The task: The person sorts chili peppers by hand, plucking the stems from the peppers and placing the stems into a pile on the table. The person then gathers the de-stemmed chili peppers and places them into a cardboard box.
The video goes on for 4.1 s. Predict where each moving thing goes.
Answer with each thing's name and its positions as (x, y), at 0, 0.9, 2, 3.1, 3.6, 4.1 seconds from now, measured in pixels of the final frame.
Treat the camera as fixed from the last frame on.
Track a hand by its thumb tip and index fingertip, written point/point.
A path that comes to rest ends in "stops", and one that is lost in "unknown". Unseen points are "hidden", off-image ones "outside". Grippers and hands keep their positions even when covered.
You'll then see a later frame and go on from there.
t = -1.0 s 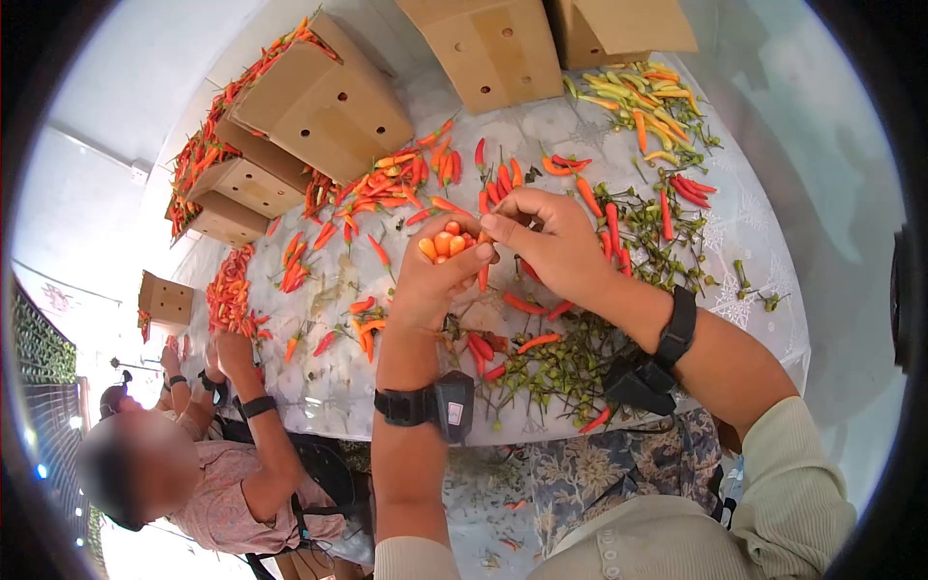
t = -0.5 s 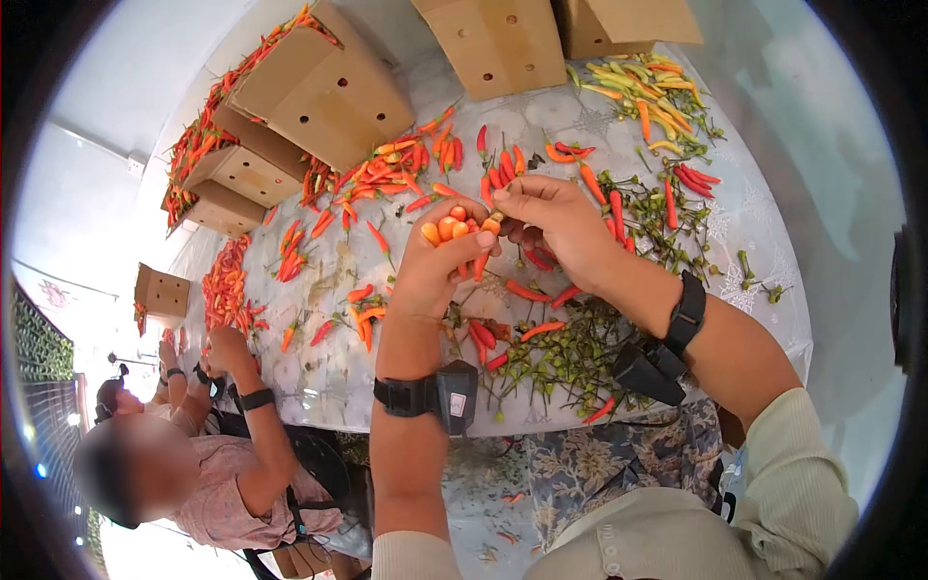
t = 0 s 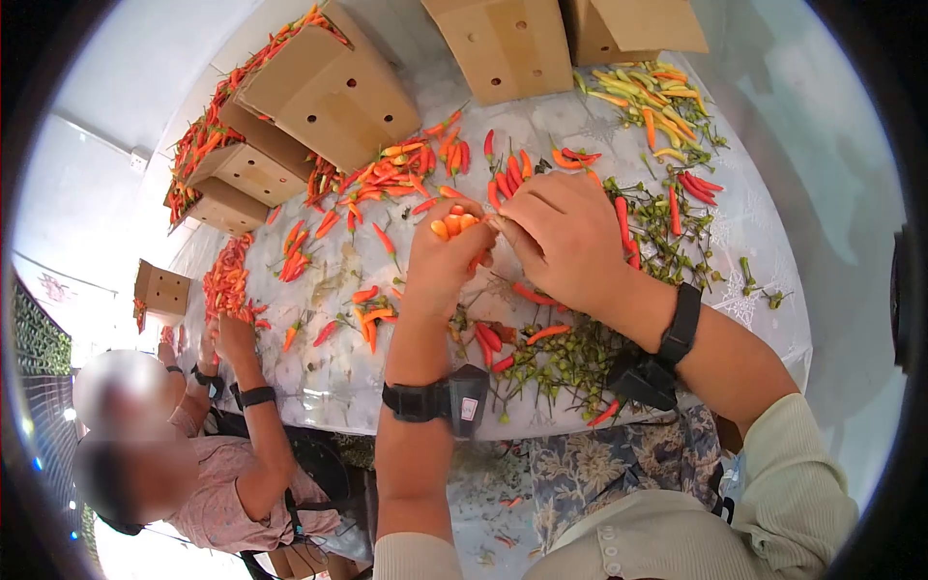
bunch of orange and red chili peppers: (455, 225) (422, 221) (419, 224) (440, 221) (459, 230) (453, 228)
red chili pepper: hidden hidden (506, 212) (479, 228) (491, 258) (477, 266)
left hand: (493, 224)/(483, 217) (446, 208)/(435, 205) (430, 202)/(427, 199) (468, 212)/(453, 196) (484, 237)/(490, 215) (488, 232)/(482, 215)
right hand: (508, 224)/(512, 216) (504, 244)/(502, 196) (522, 235)/(523, 217) (495, 220)/(505, 214) (496, 218)/(505, 217) (497, 213)/(510, 203)

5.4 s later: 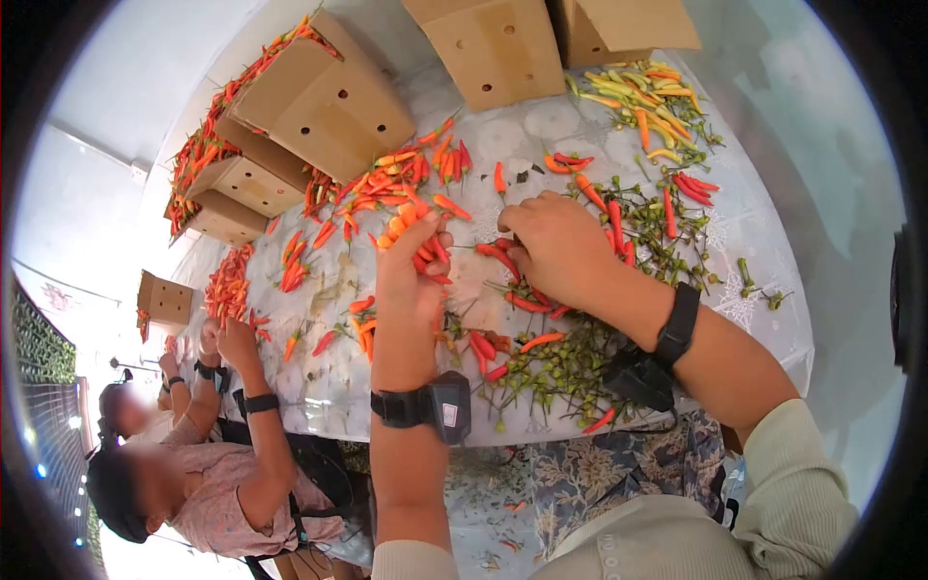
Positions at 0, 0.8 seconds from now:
bunch of orange and red chili peppers: (413, 232) (445, 233)
red chili pepper: (438, 249) (456, 278)
left hand: (426, 214)/(427, 213) (475, 226)/(465, 217)
right hand: (522, 251)/(515, 233) (489, 229)/(499, 213)

